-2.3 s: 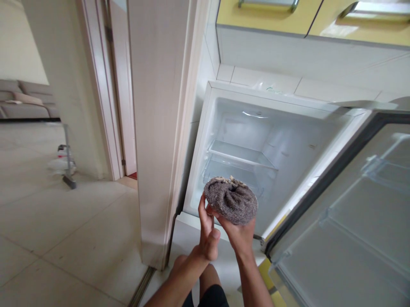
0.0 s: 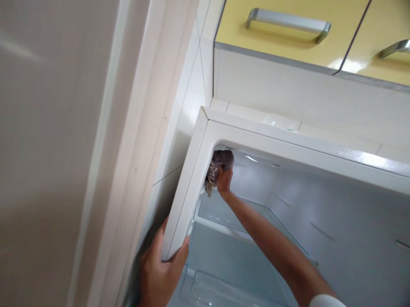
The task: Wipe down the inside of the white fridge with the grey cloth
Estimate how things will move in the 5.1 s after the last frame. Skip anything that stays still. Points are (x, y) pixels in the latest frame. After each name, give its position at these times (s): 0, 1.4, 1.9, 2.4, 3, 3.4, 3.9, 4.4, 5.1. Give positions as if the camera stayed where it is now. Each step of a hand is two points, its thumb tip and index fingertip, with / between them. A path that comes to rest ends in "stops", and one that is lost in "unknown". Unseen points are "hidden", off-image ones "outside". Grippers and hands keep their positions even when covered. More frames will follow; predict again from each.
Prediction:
grey cloth: (218, 166) (254, 188) (222, 186) (209, 187) (209, 199) (254, 218) (265, 197) (268, 173) (310, 193)
left hand: (184, 237)/(173, 222) (181, 238)/(167, 225) (184, 240)/(170, 225) (183, 240)/(167, 226) (183, 234)/(164, 222) (185, 235)/(166, 224) (184, 236)/(165, 226) (182, 237)/(160, 229) (185, 234)/(165, 223)
right hand: (219, 163)/(222, 159) (265, 184)/(270, 178) (228, 185)/(226, 177) (214, 184)/(210, 177) (204, 208)/(207, 186) (254, 224)/(253, 203) (263, 197)/(267, 194) (273, 173)/(278, 168) (286, 184)/(286, 180)

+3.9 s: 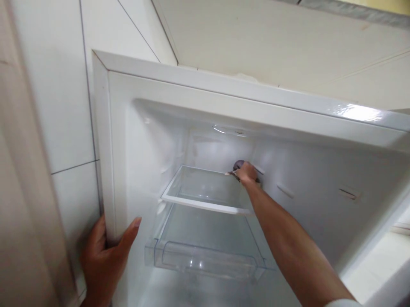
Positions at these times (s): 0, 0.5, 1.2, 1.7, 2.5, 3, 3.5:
grey cloth: (241, 170) (243, 146) (279, 160) (307, 189) (272, 192) (253, 176) (250, 155)
left hand: (138, 217)/(122, 211) (137, 219)/(118, 215) (140, 216)/(123, 208) (139, 219)/(127, 203) (139, 220)/(118, 207) (135, 227)/(115, 214) (134, 226)/(109, 214)
right hand: (239, 171)/(244, 166) (248, 145)/(253, 140) (257, 154)/(258, 151) (268, 189)/(271, 180) (251, 185)/(251, 180) (240, 175)/(238, 172) (260, 150)/(261, 147)

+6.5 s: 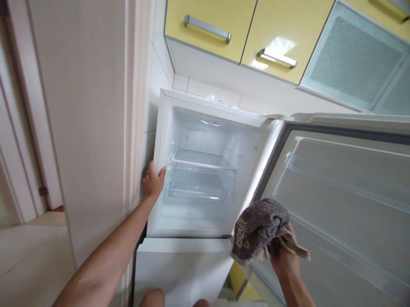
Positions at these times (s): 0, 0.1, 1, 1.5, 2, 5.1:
grey cloth: (264, 230) (266, 237) (242, 240) (220, 240) (233, 247) hidden
white upper fridge door: (340, 217) (340, 217) (340, 217) (340, 217) (340, 217) (394, 237)
right hand: (276, 224)/(273, 216) (281, 231)/(278, 222) (255, 230)/(251, 218) (230, 229)/(230, 219) (243, 237)/(242, 228) outside

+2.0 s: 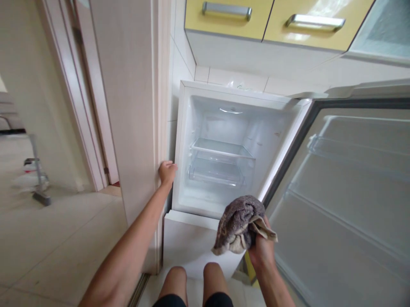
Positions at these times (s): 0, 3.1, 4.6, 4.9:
grey cloth: (242, 224) hidden hidden (162, 306)
white upper fridge door: (346, 205) outside hidden hidden

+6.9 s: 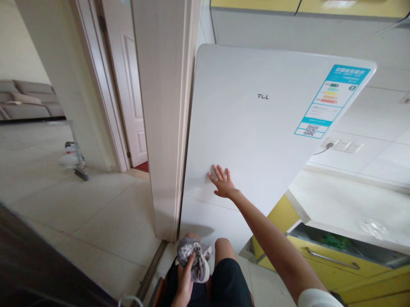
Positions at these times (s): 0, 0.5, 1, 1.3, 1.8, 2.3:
grey cloth: (193, 258) (194, 259) (194, 259) (193, 257) (217, 215) (244, 216)
left hand: (195, 253)/(191, 251) (195, 253)/(191, 251) (194, 254)/(190, 251) (192, 251)/(190, 247) (219, 215)/(213, 208) unknown
right hand: (215, 193)/(208, 174) (215, 192)/(208, 174) (213, 193)/(208, 174) (224, 221)/(219, 200) (248, 242)/(249, 220) (240, 237)/(243, 215)

